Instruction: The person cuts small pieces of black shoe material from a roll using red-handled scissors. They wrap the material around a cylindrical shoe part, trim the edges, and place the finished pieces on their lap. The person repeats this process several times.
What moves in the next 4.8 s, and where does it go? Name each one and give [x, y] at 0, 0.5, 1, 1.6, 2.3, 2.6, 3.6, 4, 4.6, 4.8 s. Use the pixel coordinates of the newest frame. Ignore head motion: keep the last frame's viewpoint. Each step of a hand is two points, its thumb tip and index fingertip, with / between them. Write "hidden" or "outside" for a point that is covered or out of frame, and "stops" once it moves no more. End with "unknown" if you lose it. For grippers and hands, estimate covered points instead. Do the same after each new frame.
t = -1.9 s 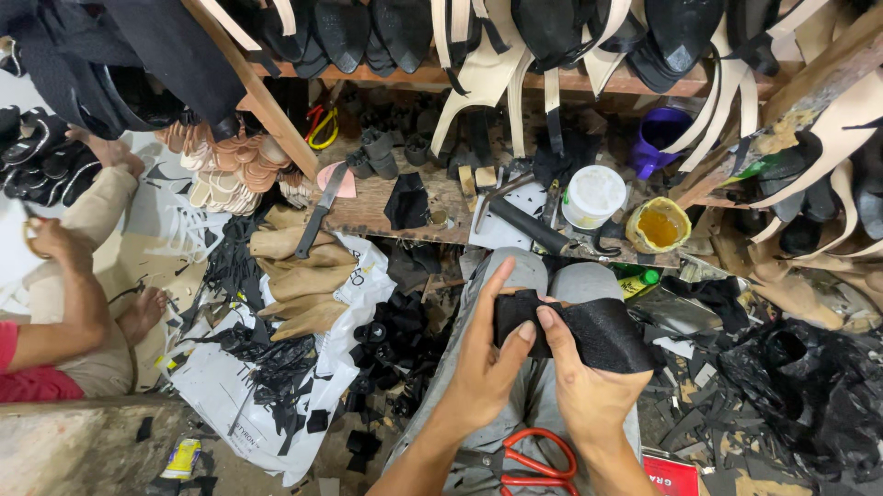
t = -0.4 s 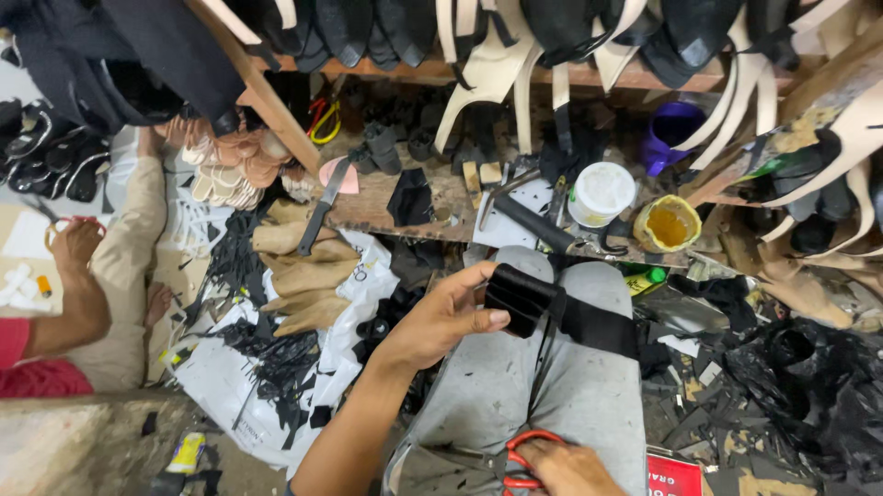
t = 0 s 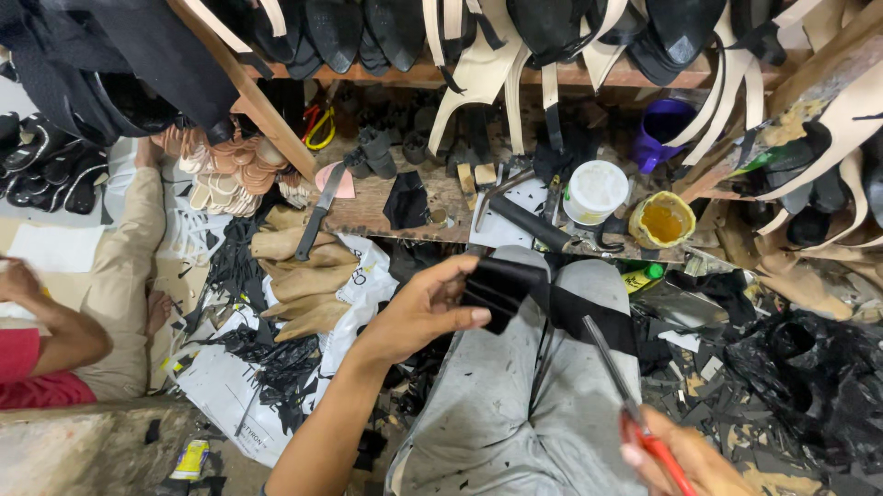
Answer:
red-handled scissors: [635, 417] [629, 394] [607, 388] [590, 385] [532, 476] [534, 484] stops
cylindrical shoe heel wrapped in black: [498, 292] [522, 327] [521, 336] [523, 341] [469, 301] [524, 326] [517, 330] [526, 335] [506, 316] [510, 318]
long black fabric strip: [589, 320] [613, 341] [603, 348] [603, 351] [569, 337] stops
left hand: [485, 320]/[495, 276] [506, 360]/[524, 312] [510, 370]/[529, 319] [509, 379]/[530, 322] [471, 328]/[469, 277] [522, 355]/[526, 310] [515, 331]/[523, 305] [505, 319]/[526, 305] [507, 328]/[506, 289] [511, 339]/[505, 292]
right hand: [629, 448]/[631, 407] [619, 449]/[641, 373] [604, 448]/[631, 393] [589, 443]/[613, 393] [566, 465]/[557, 458] [563, 347]/[573, 321] [532, 338]/[536, 299] [542, 313]/[522, 295] [536, 339]/[542, 305] [542, 346]/[560, 301]

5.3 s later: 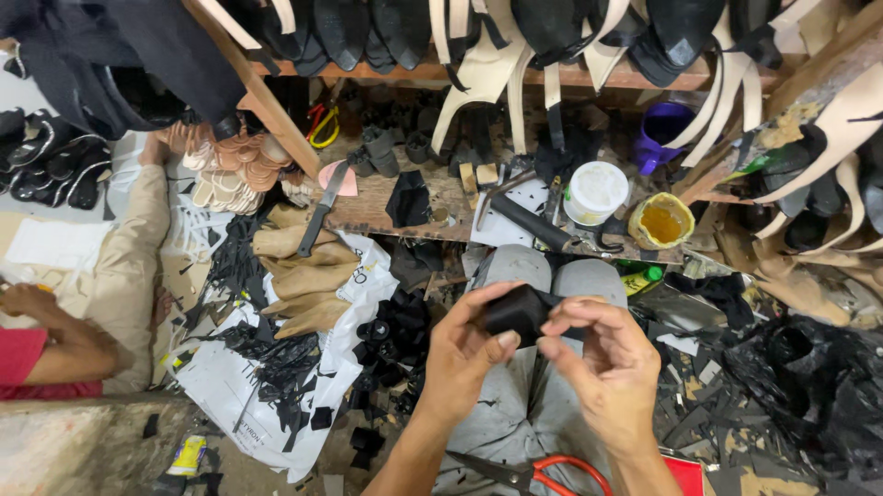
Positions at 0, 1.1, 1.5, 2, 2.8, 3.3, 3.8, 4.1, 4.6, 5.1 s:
red-handled scissors: [530, 477] [533, 465] [599, 434] [554, 346] [558, 351] [601, 340] [589, 324] [589, 323] [585, 320] [541, 350]
cylindrical shoe heel wrapped in black: [515, 316] [438, 288] [420, 277] [467, 289] [459, 289] [482, 301] [505, 312] [503, 310] [479, 299] [461, 290]
left hand: [513, 334]/[507, 286] [406, 286]/[436, 275] [387, 279]/[414, 257] [437, 300]/[459, 262] [475, 313]/[435, 269] [492, 321]/[490, 301] [506, 340]/[509, 313] [497, 347]/[517, 326] [496, 328]/[452, 272] [481, 318]/[443, 279]
right hand: [545, 344]/[563, 303] [549, 470]/[540, 460] [594, 427]/[590, 437] [533, 383]/[564, 321] [536, 390]/[571, 329] [551, 360]/[577, 351] [531, 338]/[573, 321] [531, 337]/[573, 319] [542, 346]/[567, 340] [522, 392]/[557, 340]

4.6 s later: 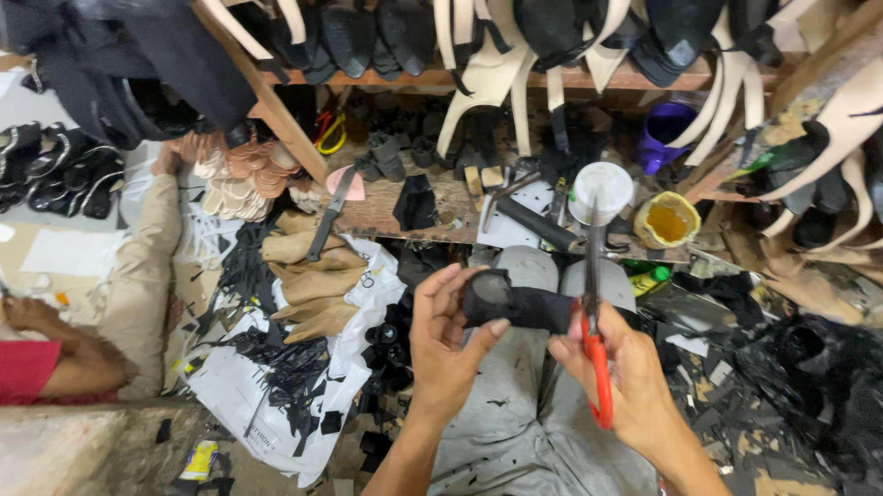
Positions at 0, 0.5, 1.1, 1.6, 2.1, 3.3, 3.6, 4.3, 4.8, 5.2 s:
red-handled scissors: [592, 317] [549, 348] [570, 353] [547, 352] [546, 354] [518, 466] stops
cylindrical shoe heel wrapped in black: [487, 298] [469, 289] [466, 293] [480, 310] [480, 312] [511, 325] [525, 346] [544, 352] [531, 351] [545, 335]
left hand: [504, 326]/[460, 272] [489, 316]/[451, 279] [475, 314]/[450, 266] [500, 333]/[468, 307] [498, 336]/[468, 309] [471, 334]/[499, 290] [495, 357]/[515, 315] [546, 384]/[538, 321] [539, 372]/[517, 327] [537, 363]/[530, 292]
right hand: [550, 344]/[575, 337] [531, 390]/[565, 339] [555, 387]/[582, 371] [527, 398]/[558, 326] [517, 400]/[551, 350] [579, 336]/[546, 308] [563, 325]/[514, 313] [572, 310]/[519, 316] [547, 340]/[521, 299] [577, 324]/[541, 304]

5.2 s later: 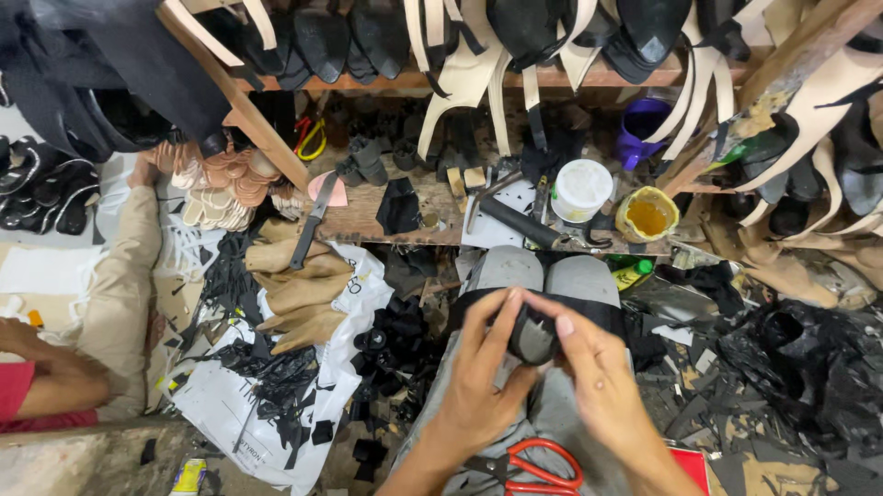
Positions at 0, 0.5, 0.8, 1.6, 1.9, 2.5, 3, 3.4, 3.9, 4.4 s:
cylindrical shoe heel wrapped in black: [531, 335] [530, 340] [534, 338] [543, 327] [536, 331] [530, 316] [520, 309] [519, 309] [510, 307] [504, 308]
left hand: [525, 363]/[514, 292] [547, 359]/[519, 314] [551, 373]/[521, 307] [545, 360]/[522, 307] [520, 322]/[520, 304] [545, 340]/[509, 300] [504, 317]/[498, 277] [500, 316]/[505, 280] [516, 331]/[499, 297] [508, 333]/[492, 304]
right hand: [562, 323]/[527, 304] [555, 327]/[523, 302] [572, 316]/[527, 299] [571, 313]/[536, 284] [551, 324]/[526, 294] [562, 312]/[533, 282] [533, 352]/[549, 273] [532, 345]/[549, 314] [537, 348]/[544, 328] [540, 341]/[539, 323]

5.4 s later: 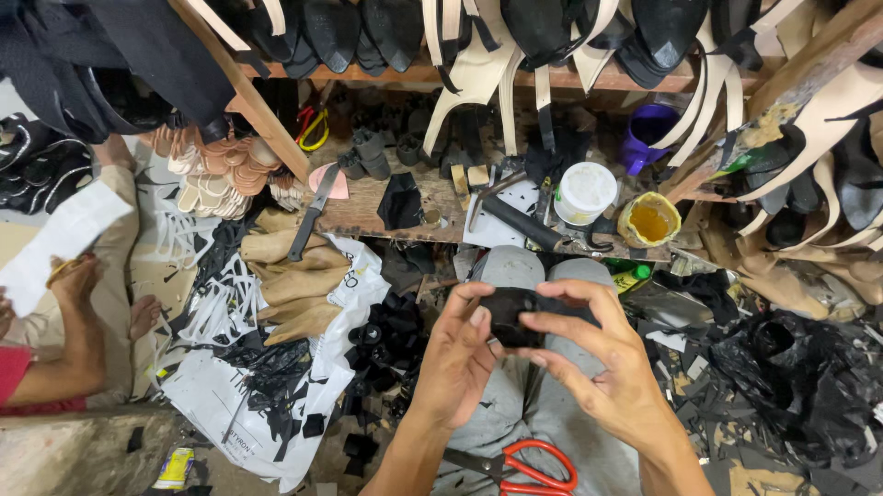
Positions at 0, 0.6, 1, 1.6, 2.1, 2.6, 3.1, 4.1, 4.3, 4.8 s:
red-handled scissors: [506, 467] [506, 467] [535, 459] [546, 384] [548, 381] [589, 357] [619, 311] [549, 350] [565, 348] [556, 353]
cylindrical shoe heel wrapped in black: [512, 317] [470, 292] [452, 287] [481, 324] [484, 324] [479, 328] [513, 351] [465, 302] stops
left hand: [481, 311]/[492, 289] [437, 290]/[465, 278] [418, 289]/[453, 272] [508, 355]/[479, 314] [506, 357]/[483, 317] [493, 360]/[463, 290] [516, 382]/[499, 313] [434, 307]/[463, 288] [461, 315]/[449, 290] [481, 327]/[474, 313]
right hand: [543, 364]/[535, 325] [545, 400]/[544, 383] [563, 472]/[550, 466] [540, 424]/[523, 375] [532, 407]/[542, 396] [553, 377]/[559, 380] [554, 347]/[583, 338] [535, 384]/[562, 347] [546, 380]/[571, 352] [537, 397]/[567, 327]

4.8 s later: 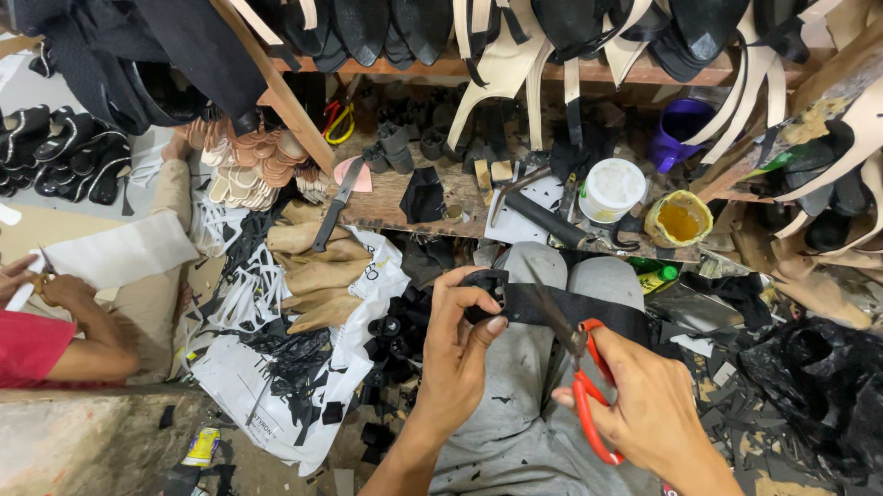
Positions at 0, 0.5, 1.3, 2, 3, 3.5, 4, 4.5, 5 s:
red-handled scissors: [577, 350] [566, 349] [520, 467] stops
cylindrical shoe heel wrapped in black: [483, 296] [483, 303] [525, 328] [534, 329] [534, 321] [542, 321] [533, 302] stops
left hand: [501, 321]/[495, 307] [509, 324]/[460, 270] [536, 354]/[516, 303] [551, 351]/[520, 309] [551, 344]/[528, 290] [550, 354]/[538, 292] [534, 321]/[523, 281] [535, 324]/[521, 289] [504, 303]/[515, 280]
right hand: [555, 393]/[589, 325] [540, 391]/[592, 338] [561, 364]/[543, 333] [562, 324]/[534, 289] [570, 309]/[532, 288] [569, 308]/[534, 286] [562, 307]/[537, 270] [550, 315]/[535, 278] [563, 311]/[541, 266]

